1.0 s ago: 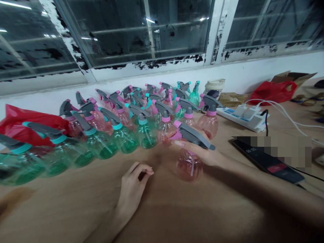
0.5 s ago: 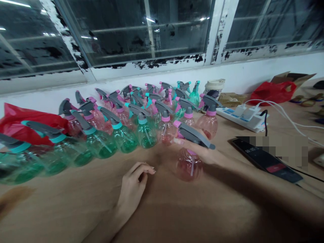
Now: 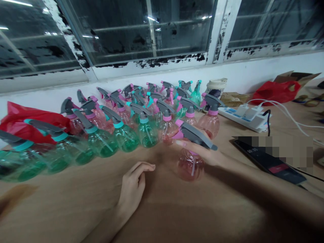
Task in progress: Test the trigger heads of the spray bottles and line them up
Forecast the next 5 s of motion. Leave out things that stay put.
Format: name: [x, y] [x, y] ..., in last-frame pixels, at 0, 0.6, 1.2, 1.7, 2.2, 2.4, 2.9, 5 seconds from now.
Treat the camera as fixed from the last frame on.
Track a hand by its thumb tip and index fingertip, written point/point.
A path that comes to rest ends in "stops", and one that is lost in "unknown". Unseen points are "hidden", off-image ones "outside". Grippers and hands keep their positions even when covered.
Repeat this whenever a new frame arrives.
pink spray bottle with grey trigger head: [191, 155] [191, 155] [191, 154] [191, 154] [191, 154] [192, 155] [191, 157] [231, 119]
left hand: [142, 172]/[154, 173] [156, 172]/[154, 160] [156, 173]/[154, 160] [156, 173]/[154, 160] [156, 173]/[155, 160] [156, 173]/[155, 160] [155, 172]/[155, 161] [153, 170]/[153, 155]
right hand: [178, 144]/[175, 137] [178, 141]/[177, 140] [178, 141]/[176, 137] [178, 142]/[175, 136] [178, 140]/[182, 142] [178, 139]/[182, 144] [179, 151]/[179, 124] unknown

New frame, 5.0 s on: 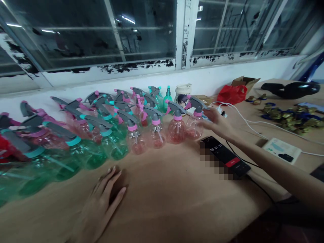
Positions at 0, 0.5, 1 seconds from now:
left hand: [120, 190]/[121, 172] outside unknown

